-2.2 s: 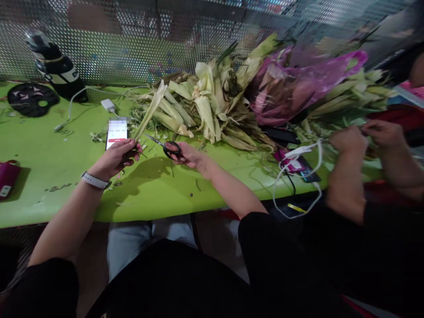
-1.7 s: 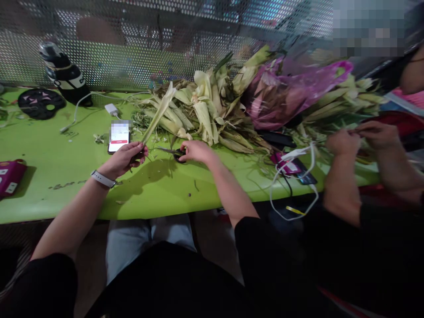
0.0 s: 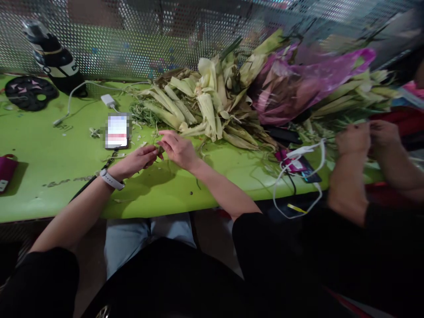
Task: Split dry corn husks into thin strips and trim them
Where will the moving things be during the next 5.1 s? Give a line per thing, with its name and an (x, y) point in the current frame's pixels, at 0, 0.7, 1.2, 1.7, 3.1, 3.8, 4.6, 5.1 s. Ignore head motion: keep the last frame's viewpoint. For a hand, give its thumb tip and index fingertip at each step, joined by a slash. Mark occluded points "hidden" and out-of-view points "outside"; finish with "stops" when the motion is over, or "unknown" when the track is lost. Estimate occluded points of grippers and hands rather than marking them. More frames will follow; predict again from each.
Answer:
narrow corn husk strip: (159, 141) (161, 145) (168, 129) (177, 129) (179, 132) (182, 132) (173, 131) (167, 132)
left hand: (160, 152)/(161, 159) (162, 154)/(164, 162) (149, 137)/(148, 147) (154, 144)/(153, 152) (152, 144)/(151, 150) (153, 145)/(152, 151) (153, 147)/(150, 151) (148, 140)/(142, 145)
right hand: (159, 143)/(160, 147) (157, 143)/(162, 147) (157, 146)/(151, 140) (155, 148)/(152, 148) (157, 147)/(162, 143) (155, 149)/(156, 150) (153, 151)/(154, 154) (157, 141)/(163, 151)

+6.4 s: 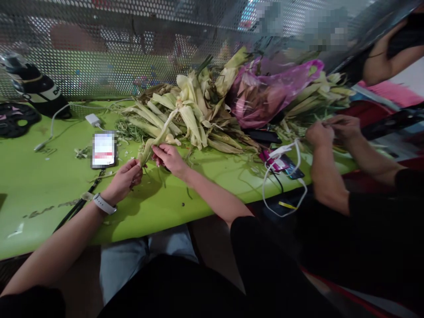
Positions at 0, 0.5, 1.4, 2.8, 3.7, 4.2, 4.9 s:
narrow corn husk strip: (161, 135) (160, 137) (158, 143) (148, 161) (182, 159) (184, 160) (169, 142)
left hand: (145, 165)/(142, 168) (140, 162)/(137, 165) (144, 166)/(142, 170) (146, 172)/(147, 172) (147, 172)/(147, 172) (149, 174)/(150, 169) (141, 168)/(143, 165)
right hand: (150, 147)/(154, 156) (152, 151)/(148, 148) (143, 163)/(146, 167) (145, 161)/(146, 162) (144, 160)/(146, 162) (144, 158)/(147, 160) (147, 161)/(145, 157)

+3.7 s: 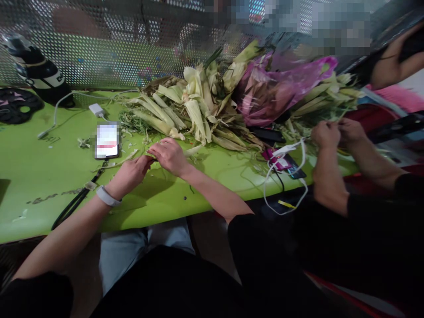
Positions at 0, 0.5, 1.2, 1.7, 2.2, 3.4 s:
narrow corn husk strip: (185, 153) (188, 154) (174, 134) (182, 124) (180, 114) (201, 116)
left hand: (151, 164)/(150, 164) (152, 166)/(153, 162) (145, 160)/(146, 156) (151, 159)/(149, 160) (152, 156)/(156, 159) (184, 167)/(177, 171)
right hand: (148, 152)/(149, 154) (148, 150)/(150, 152) (151, 153)/(149, 148) (158, 136)/(161, 147) (162, 130)/(168, 139) (188, 125)/(199, 129)

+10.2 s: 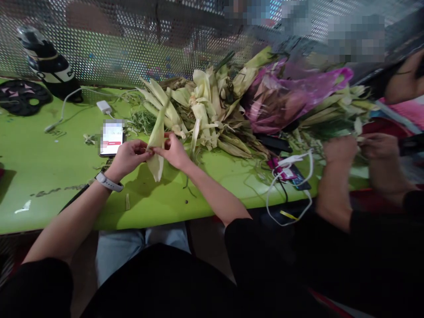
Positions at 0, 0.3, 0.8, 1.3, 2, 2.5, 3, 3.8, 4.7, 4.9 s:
broad pale corn husk: (157, 141) (156, 138) (154, 145) (154, 147) (154, 148) (154, 150) (159, 143) hidden (146, 141) (148, 143)
tapered pale husk strip: hidden hidden hidden hidden hidden hidden hidden (192, 127) (162, 182) (162, 182)
left hand: (154, 157)/(150, 151) (152, 153)/(149, 151) (154, 157)/(151, 154) (156, 158)/(155, 157) (154, 160)/(154, 162) (150, 159)/(147, 164) (149, 158)/(148, 163) unknown
right hand: (152, 150)/(160, 137) (156, 150)/(158, 142) (155, 156)/(155, 151) (154, 160)/(156, 154) (155, 159)/(155, 158) (156, 158)/(159, 159) (154, 158)/(156, 159) (200, 123)/(199, 124) (146, 158)/(155, 160) (146, 154)/(156, 157)

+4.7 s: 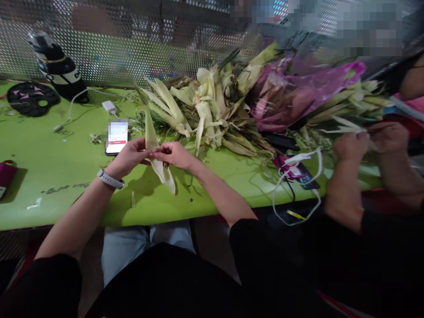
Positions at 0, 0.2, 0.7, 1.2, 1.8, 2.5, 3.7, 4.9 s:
broad pale corn husk: (151, 140) (154, 141) (156, 145) (157, 148) (157, 152) (156, 154) (102, 122) (145, 158)
left hand: (159, 152)/(157, 146) (157, 149)/(154, 148) (156, 151)/(152, 155) (157, 155)/(153, 158) (156, 159)/(153, 162) (155, 161)/(154, 163) (110, 132)/(111, 134) (155, 157)/(146, 160)
right hand: (151, 156)/(160, 158) (152, 152)/(161, 155) (154, 153)/(159, 154) (153, 158)/(157, 156) (155, 161)/(157, 160) (156, 162)/(157, 161) (216, 115)/(214, 122) (169, 160)/(175, 162)

